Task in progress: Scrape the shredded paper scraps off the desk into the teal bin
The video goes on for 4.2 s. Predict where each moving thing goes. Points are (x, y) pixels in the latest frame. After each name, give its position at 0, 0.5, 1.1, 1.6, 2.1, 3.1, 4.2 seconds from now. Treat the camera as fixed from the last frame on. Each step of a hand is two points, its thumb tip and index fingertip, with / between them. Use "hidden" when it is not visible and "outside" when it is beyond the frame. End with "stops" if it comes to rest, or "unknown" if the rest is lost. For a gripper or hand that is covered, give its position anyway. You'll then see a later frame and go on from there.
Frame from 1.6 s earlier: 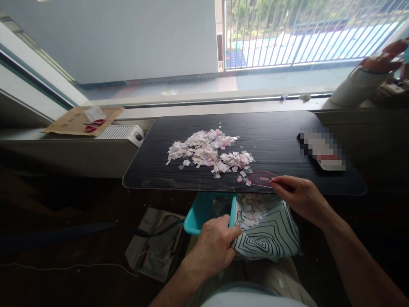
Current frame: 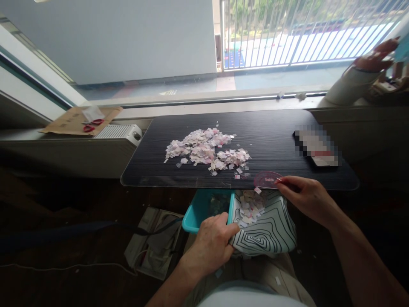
pink transparent protractor: (268, 180) (247, 172) (248, 174) (264, 177) (263, 179) (256, 175) (255, 183)
teal plastic bin: (208, 211) (209, 212) (208, 211) (209, 211) (208, 211) (229, 210) (229, 210)
white bag with black swirl pattern: (263, 225) (264, 226) (263, 225) (263, 225) (263, 224) (285, 237) (286, 235)
left hand: (229, 238)/(232, 238) (229, 241)/(233, 240) (228, 240)/(232, 238) (229, 239)/(232, 239) (227, 239)/(231, 238) (251, 246)/(249, 242) (250, 243)/(249, 240)
right hand: (278, 185)/(276, 186) (257, 178)/(255, 179) (260, 179)/(258, 182) (272, 182)/(270, 184) (275, 183)/(272, 187) (266, 181)/(264, 183) (266, 187)/(264, 191)

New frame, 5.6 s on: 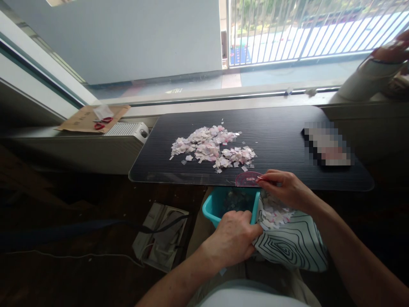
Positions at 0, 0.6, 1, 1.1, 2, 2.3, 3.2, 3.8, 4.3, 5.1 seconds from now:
pink transparent protractor: (249, 179) (248, 178) (250, 173) (248, 176) (246, 175) (248, 173) (271, 161) stops
teal plastic bin: (231, 207) (231, 207) (231, 207) (231, 207) (228, 207) (227, 207) (221, 207) (205, 208) (205, 209) (214, 208)
white bag with black swirl pattern: (290, 234) (290, 233) (289, 232) (289, 233) (285, 231) (284, 230) (277, 229) (257, 226) (255, 225) (266, 226)
left hand: (252, 242)/(252, 237) (251, 243)/(252, 238) (251, 241)/(252, 237) (252, 241)/(252, 237) (249, 239)/(249, 236) (247, 238)/(248, 235) (241, 240)/(242, 237) (224, 240)/(227, 238) (224, 239)/(226, 237) (233, 236)/(235, 233)
right hand: (259, 181)/(258, 187) (258, 178)/(257, 184) (259, 176)/(259, 183) (259, 177)/(259, 183) (255, 177)/(255, 182) (256, 177)/(257, 183) (281, 163)/(286, 151) (239, 187)/(236, 185) (238, 183)/(236, 188) (264, 183)/(257, 179)

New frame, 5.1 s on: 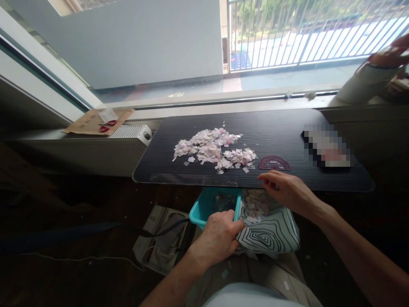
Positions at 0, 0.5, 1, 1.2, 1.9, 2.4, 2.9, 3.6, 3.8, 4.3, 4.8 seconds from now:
pink transparent protractor: (273, 163) (270, 162) (270, 163) (268, 163) (261, 171) (268, 178) (268, 179) (269, 179) (273, 180) (275, 183) (261, 163)
teal plastic bin: (216, 208) (216, 208) (222, 207) (223, 207) (221, 208) (213, 207) (216, 208) (218, 207) (219, 207) (222, 210) (237, 207)
white bag with black swirl pattern: (268, 226) (269, 226) (276, 227) (276, 228) (275, 227) (267, 223) (270, 224) (273, 225) (274, 225) (279, 231) (294, 233)
left hand: (235, 236)/(237, 234) (237, 236)/(237, 235) (240, 239)/(242, 236) (240, 240)/(243, 237) (241, 239)/(243, 235) (234, 232)/(236, 231) (236, 233)/(239, 232) (237, 234)/(240, 233) (238, 234)/(241, 234) (243, 237)/(245, 235) (258, 241)/(257, 235)
right hand: (265, 184)/(258, 180) (272, 165)/(272, 156) (274, 167)/(275, 163) (275, 166)/(273, 164) (269, 172)/(264, 172) (277, 178)/(273, 178) (280, 180)/(273, 179) (281, 181)/(274, 180) (284, 181)/(278, 181) (286, 185)/(280, 182) (270, 168)/(265, 165)

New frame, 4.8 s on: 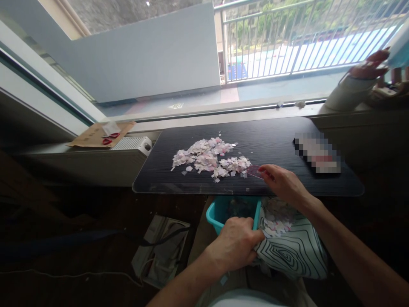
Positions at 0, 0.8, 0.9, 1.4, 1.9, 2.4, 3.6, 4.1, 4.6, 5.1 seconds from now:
pink transparent protractor: (255, 171) (247, 180) (247, 178) (247, 177) (247, 187) (248, 187) (249, 174) (247, 177) (248, 170) (248, 182)
white bag with black swirl pattern: (289, 241) (291, 240) (291, 241) (294, 243) (296, 244) (299, 246) (296, 244) stops
left hand: (256, 251)/(254, 244) (256, 248)/(255, 241) (257, 249)/(255, 242) (259, 252)/(258, 243) stops
right hand: (264, 176)/(259, 173) (256, 181)/(251, 180) (256, 181)/(251, 179) (260, 181)/(254, 179) (257, 187)/(252, 186) (259, 187)/(253, 184) (260, 179)/(255, 176) (257, 177)/(252, 176) (257, 174)/(252, 172) (258, 180)/(252, 181)

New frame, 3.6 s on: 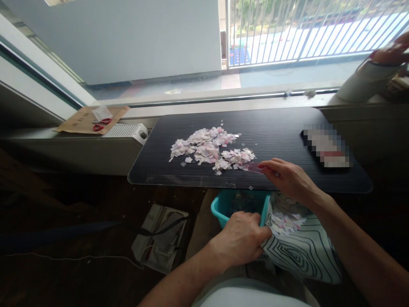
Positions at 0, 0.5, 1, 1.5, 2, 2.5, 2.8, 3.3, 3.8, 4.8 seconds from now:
pink transparent protractor: (252, 167) (251, 171) (252, 163) (251, 176) (253, 176) (246, 170) (245, 161) (240, 174) (240, 179) (244, 166)
teal plastic bin: (240, 210) (240, 210) (239, 209) (239, 210) (241, 210) (237, 210) (236, 210) (236, 210) (232, 209) (229, 209)
white bag with black swirl pattern: (299, 240) (299, 240) (297, 238) (299, 239) (301, 240) (296, 238) (295, 237) (295, 237) (290, 234) (286, 231)
left hand: (262, 247)/(261, 240) (262, 248)/(261, 239) (261, 246)/(259, 238) (261, 248)/(260, 240) (262, 248)/(262, 239) (257, 248)/(257, 239) (257, 248)/(256, 239) (257, 247)/(257, 239) (253, 244)/(254, 236) (250, 241)/(250, 234)
right hand: (265, 172)/(259, 169) (261, 171)/(256, 169) (262, 168)/(256, 165) (263, 174)/(256, 174) (266, 179)/(259, 179) (257, 171)/(250, 170) (255, 166)/(248, 164) (252, 174)/(245, 174) (252, 177)/(244, 179) (255, 170)/(249, 168)

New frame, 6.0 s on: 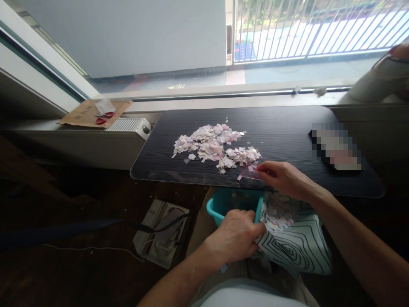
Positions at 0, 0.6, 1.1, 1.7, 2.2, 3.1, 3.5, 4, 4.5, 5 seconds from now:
pink transparent protractor: (252, 172) (278, 159) (282, 160) stops
right hand: (262, 172)/(260, 174) (273, 161)/(269, 153) (242, 178)/(244, 181) (251, 172)/(247, 172) (252, 173)/(252, 169) (251, 171)/(255, 169) (250, 173)/(255, 172) (252, 172)/(252, 173) (253, 172)/(254, 172) (258, 172)/(256, 173)

